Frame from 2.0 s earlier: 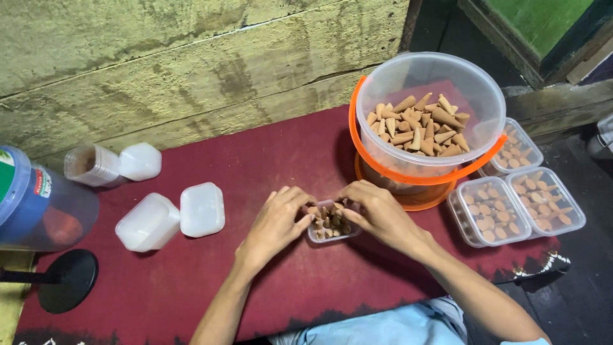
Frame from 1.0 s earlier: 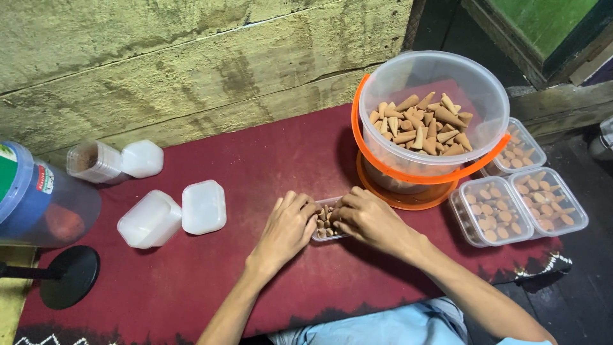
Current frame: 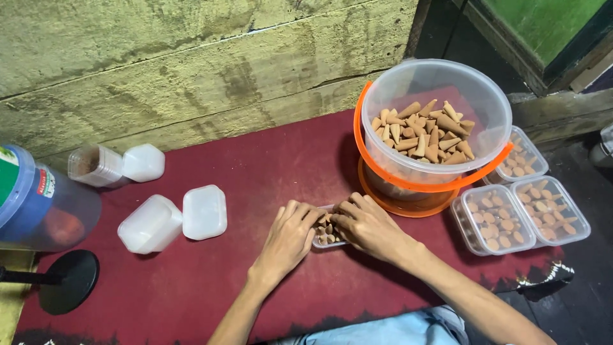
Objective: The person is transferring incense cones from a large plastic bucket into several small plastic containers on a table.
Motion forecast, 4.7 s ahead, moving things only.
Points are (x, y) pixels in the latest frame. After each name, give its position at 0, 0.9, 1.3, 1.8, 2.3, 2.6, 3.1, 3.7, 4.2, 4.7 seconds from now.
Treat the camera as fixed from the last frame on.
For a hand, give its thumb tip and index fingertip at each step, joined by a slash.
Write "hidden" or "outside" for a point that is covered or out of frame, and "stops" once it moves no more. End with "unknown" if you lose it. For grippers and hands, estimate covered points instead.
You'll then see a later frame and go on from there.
left hand: (312, 230)/(325, 217) (311, 231)/(318, 222) (312, 228)/(323, 216) (314, 230)/(325, 220) (314, 227)/(325, 216) (316, 226)/(327, 214) (323, 207)/(327, 202) (392, 166)/(392, 156) (395, 146)/(395, 146) (378, 151)/(378, 137)
right hand: (337, 227)/(337, 222) (333, 228)/(329, 218) (338, 224)/(335, 217) (338, 226)/(338, 218) (351, 218)/(344, 210) (355, 220)/(350, 211) (382, 214)/(376, 208) (438, 157)/(449, 164) (431, 158)/(444, 163) (427, 144)/(424, 128)

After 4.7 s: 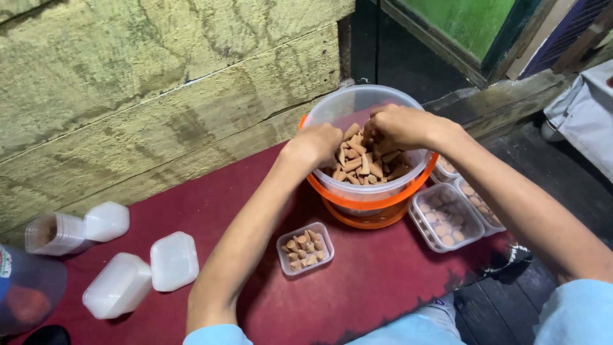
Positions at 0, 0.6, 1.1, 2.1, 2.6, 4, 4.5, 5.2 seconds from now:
left hand: (333, 168)/(332, 154) (334, 173)/(341, 156) (331, 153)/(333, 145) (328, 143)/(335, 143) (333, 167)/(337, 147) (335, 161)/(334, 145) (334, 155)/(334, 138) (340, 158)/(337, 137)
right hand: (374, 154)/(370, 139) (365, 185)/(363, 158) (366, 140)/(369, 134) (354, 171)/(359, 151) (377, 177)/(372, 156) (376, 185)/(367, 187) (364, 160)/(364, 165) (372, 137)/(361, 132)

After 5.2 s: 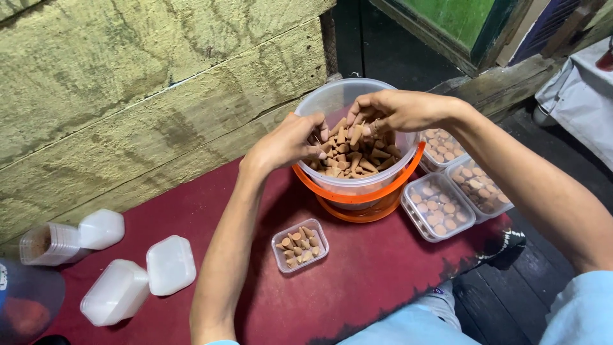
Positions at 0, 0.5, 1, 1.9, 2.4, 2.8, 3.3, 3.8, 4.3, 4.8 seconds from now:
long brown incense cone: (323, 144) (318, 132) (313, 141) (319, 142) (321, 149) (318, 169) (295, 204) (312, 187) hidden hidden
pale tan incense cone: hidden hidden (349, 153) (362, 136) (357, 141) (362, 164) (348, 200) (362, 173) (365, 126) (369, 137)
left hand: (329, 156)/(325, 135) (310, 137)/(311, 127) (310, 146)/(312, 132) (315, 150)/(317, 136) (318, 151)/(321, 137) (311, 169)/(321, 155) (284, 196)/(299, 186) (304, 190)/(309, 175) (349, 152)/(345, 144) (349, 164)/(366, 137)
right hand: (359, 133)/(349, 129) (337, 180)/(326, 170) (352, 160)/(353, 155) (365, 142)/(367, 134) (360, 152)/(361, 143) (369, 176)/(360, 155) (360, 198)/(339, 178) (373, 178)/(362, 161) (366, 135)/(383, 131) (364, 145)/(383, 141)

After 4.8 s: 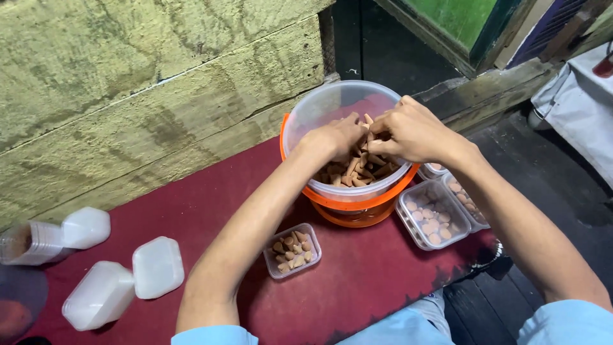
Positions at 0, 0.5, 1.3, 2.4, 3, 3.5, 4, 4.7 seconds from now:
left hand: (343, 168)/(362, 140) (335, 160)/(344, 145) (369, 157)/(367, 144) (329, 157)/(327, 149) (346, 143)/(342, 130) (325, 142)/(319, 134) (342, 154)/(344, 137) (341, 149)/(346, 131)
right hand: (359, 152)/(379, 148) (363, 147)/(383, 148) (360, 144)/(385, 150) (372, 149)/(367, 142) (377, 159)/(375, 143) (375, 158)/(374, 142) stops

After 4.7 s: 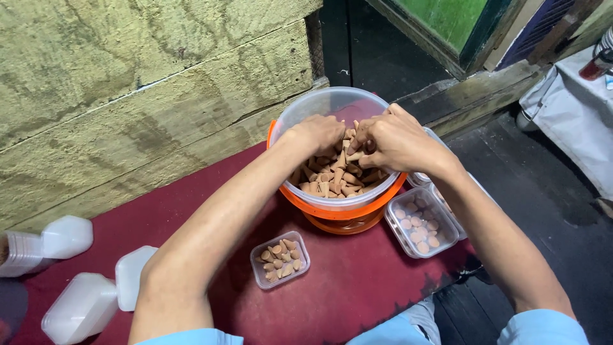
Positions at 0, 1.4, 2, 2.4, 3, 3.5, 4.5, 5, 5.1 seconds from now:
pale tan incense cone: (355, 156) (358, 178) (289, 256) hidden hidden hidden hidden hidden hidden
brown incense cone: hidden (313, 183) (265, 254) (281, 245) hidden hidden hidden hidden hidden
left hand: (331, 155)/(336, 136) (321, 196)/(321, 172) (265, 260)/(272, 245) (281, 252)/(280, 245) (278, 264)/(280, 257) (279, 267)/(279, 251) (278, 273)/(281, 258) stops
right hand: (361, 167)/(358, 151) (359, 189)/(349, 168) (292, 254)/(284, 245) (301, 249)/(294, 242) (301, 248)/(301, 245) (300, 247)/(292, 243) (298, 241)/(290, 241) (301, 243)/(293, 242) (305, 238)/(293, 241)

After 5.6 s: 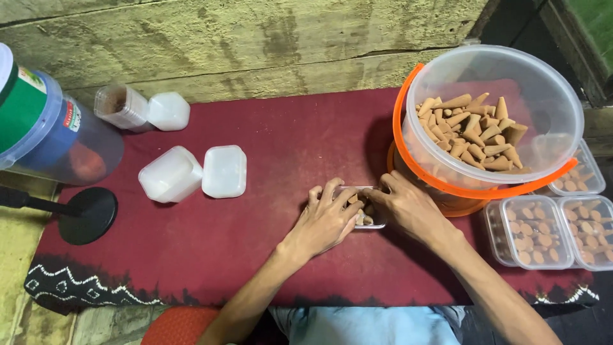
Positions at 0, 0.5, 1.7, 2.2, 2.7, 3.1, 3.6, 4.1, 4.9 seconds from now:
left hand: (354, 218)/(360, 205) (351, 210)/(358, 199) (336, 203)/(343, 194) (331, 210)/(341, 206) (332, 204)/(330, 198) (340, 192)/(338, 189) (333, 199)/(333, 197) (338, 189)/(336, 191) (420, 108)/(411, 104)
right hand: (375, 201)/(368, 199) (383, 207)/(378, 197) (365, 203)/(364, 196) (362, 199)/(367, 200) (352, 204)/(357, 203) (354, 204)/(357, 202) (370, 199)/(368, 194) (394, 209)/(388, 202) (529, 119)/(525, 103)

